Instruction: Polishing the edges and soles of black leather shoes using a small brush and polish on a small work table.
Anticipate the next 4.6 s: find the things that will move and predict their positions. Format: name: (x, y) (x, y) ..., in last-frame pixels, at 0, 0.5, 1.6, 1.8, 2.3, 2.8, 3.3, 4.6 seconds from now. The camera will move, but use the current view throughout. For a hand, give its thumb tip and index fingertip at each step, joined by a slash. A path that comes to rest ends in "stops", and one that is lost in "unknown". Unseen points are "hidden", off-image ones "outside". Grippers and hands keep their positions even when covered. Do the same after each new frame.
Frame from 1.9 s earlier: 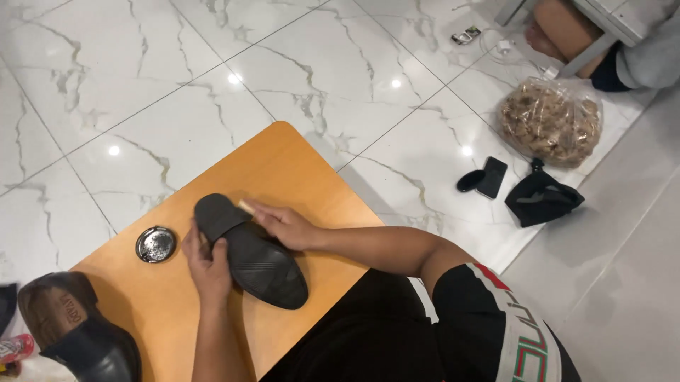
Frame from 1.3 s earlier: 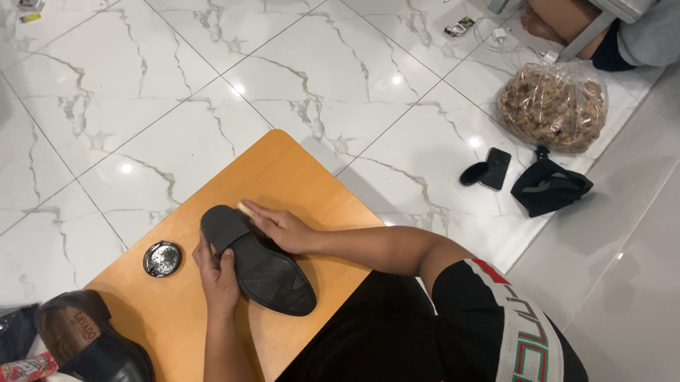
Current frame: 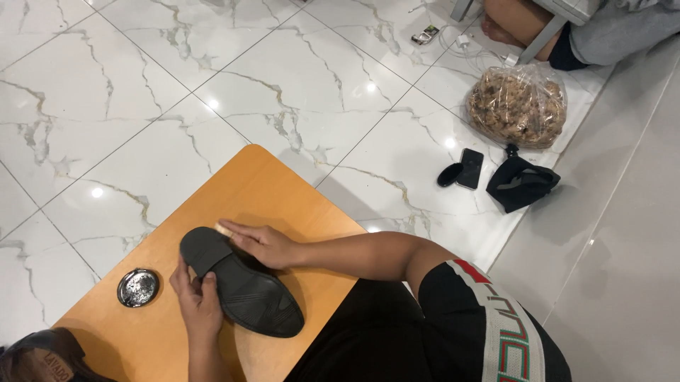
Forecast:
small wooden polish brush: (225, 230) (224, 229) (224, 228) (225, 241) (223, 229) (235, 245) (229, 233) (224, 240)
left hand: (206, 274)/(181, 253) (213, 277)/(186, 254) (222, 276)/(191, 256) (214, 277)/(180, 259) (217, 272)/(181, 254) (204, 277)/(167, 262) (208, 274)/(171, 260) (211, 275)/(173, 259)
right hand: (235, 238)/(219, 221) (236, 233)/(219, 219) (228, 234)/(219, 219) (230, 245)/(218, 229) (224, 238)/(220, 217) (246, 248)/(230, 236) (240, 237)/(222, 225) (231, 248)/(219, 229)

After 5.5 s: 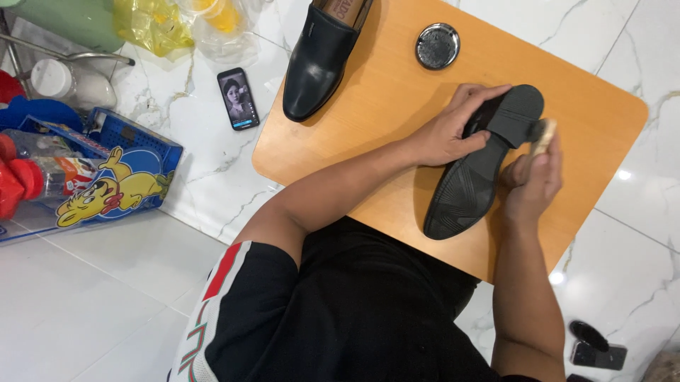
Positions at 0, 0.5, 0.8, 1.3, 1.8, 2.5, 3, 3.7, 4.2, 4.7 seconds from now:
black leather shoe: (480, 163) (480, 160) (480, 162) (470, 158) (474, 160) (475, 158) (474, 154) stops
small wooden polish brush: (543, 137) (533, 141) (534, 140) (563, 134) (552, 138) (558, 130) (564, 105) stops
left hand: (488, 131)/(506, 86) (486, 127)/(503, 80) (486, 127)/(506, 81) (480, 90)/(494, 77) (487, 92)/(495, 83) (486, 89)/(496, 82) (485, 86)/(491, 82) stops
right hand: (549, 157)/(553, 125) (540, 158)/(545, 128) (540, 158)/(543, 127) (552, 155)/(576, 129) (534, 151)/(548, 133) (536, 145)/(549, 142) (585, 99)/(574, 118) (581, 106)/(572, 120) stops

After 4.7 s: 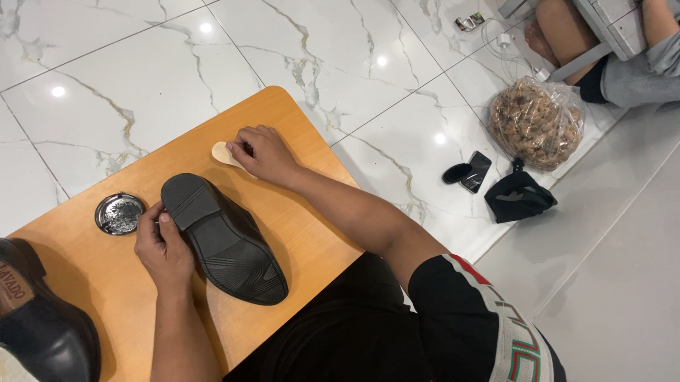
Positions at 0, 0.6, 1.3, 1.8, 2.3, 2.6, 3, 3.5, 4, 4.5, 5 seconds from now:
right hand: (229, 148)/(241, 154) (230, 147)/(241, 153) (229, 147)/(238, 152) (220, 163)/(217, 136) (221, 166)/(212, 144) (220, 163)/(208, 145) (219, 166)/(209, 147) (218, 165)/(207, 149) (221, 162)/(206, 146) stops

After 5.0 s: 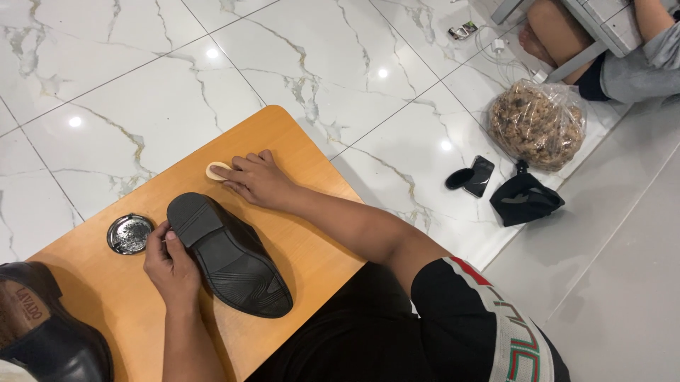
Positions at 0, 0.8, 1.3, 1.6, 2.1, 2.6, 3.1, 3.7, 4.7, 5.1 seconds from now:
small wooden polish brush: (220, 172) (218, 169) (223, 168) (234, 166) stops
left hand: (164, 233)/(168, 222) (165, 232)/(170, 222) (163, 231)/(168, 224) (172, 219)/(172, 204) (188, 221)/(174, 195) stops
right hand: (227, 183)/(212, 170) (226, 181)/(210, 167) (227, 178)/(217, 157) (223, 173)/(230, 166) (221, 176)/(225, 176) stops

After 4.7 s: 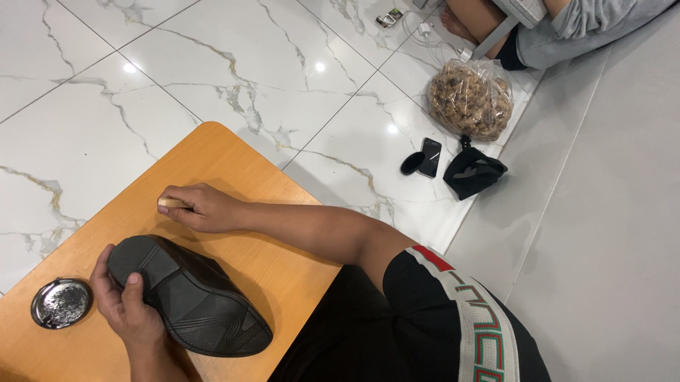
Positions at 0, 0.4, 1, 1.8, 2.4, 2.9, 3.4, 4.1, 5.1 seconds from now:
small wooden polish brush: (173, 203) (173, 203) (173, 202) (167, 206) (168, 204) (171, 213) (171, 210) (166, 198) (166, 191)
right hand: (163, 209)/(169, 213) (164, 209)/(168, 213) (164, 209)/(167, 212) (164, 213)/(168, 193) (160, 231)/(158, 180) (163, 232)/(161, 186) (165, 223)/(162, 187) (166, 210)/(160, 187) (170, 201)/(159, 176)

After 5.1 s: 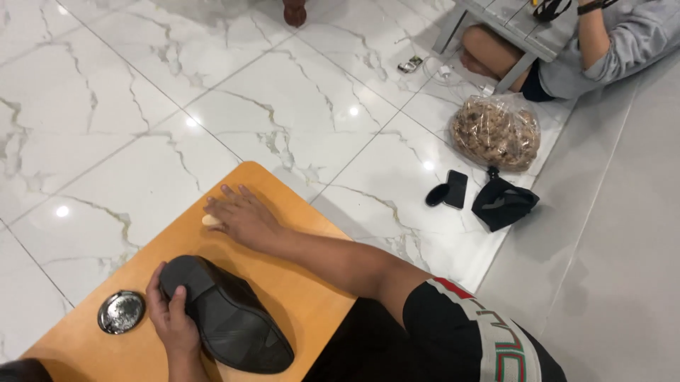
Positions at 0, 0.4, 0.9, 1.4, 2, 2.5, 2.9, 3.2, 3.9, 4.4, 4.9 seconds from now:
black leather shoe: (226, 314) (225, 315) (229, 314) (225, 315) (226, 315) (231, 320) (232, 319) (232, 323) (258, 304) (236, 314) (234, 319)
small wooden polish brush: (211, 220) (211, 218) (209, 228) (209, 234) (207, 227) (200, 308) (212, 318) (207, 337) (244, 320) (202, 314) (215, 304)
left hand: (178, 285)/(162, 267) (179, 288)/(165, 267) (181, 286)/(166, 267) (179, 288)/(164, 267) (180, 287)/(165, 266) (180, 287)/(171, 262) (180, 336)/(176, 308) (274, 336)/(278, 312) (202, 262)/(198, 242) (165, 289)/(173, 263) (164, 292)/(170, 267)
right hand: (214, 228)/(206, 207) (215, 224)/(203, 201) (213, 232)/(195, 209) (211, 242)/(197, 224) (210, 236)/(197, 218) (195, 309)/(181, 300) (193, 335)/(197, 316) (193, 351)/(197, 331) (228, 339)/(230, 319) (181, 319)/(197, 311) (189, 313)/(202, 299)

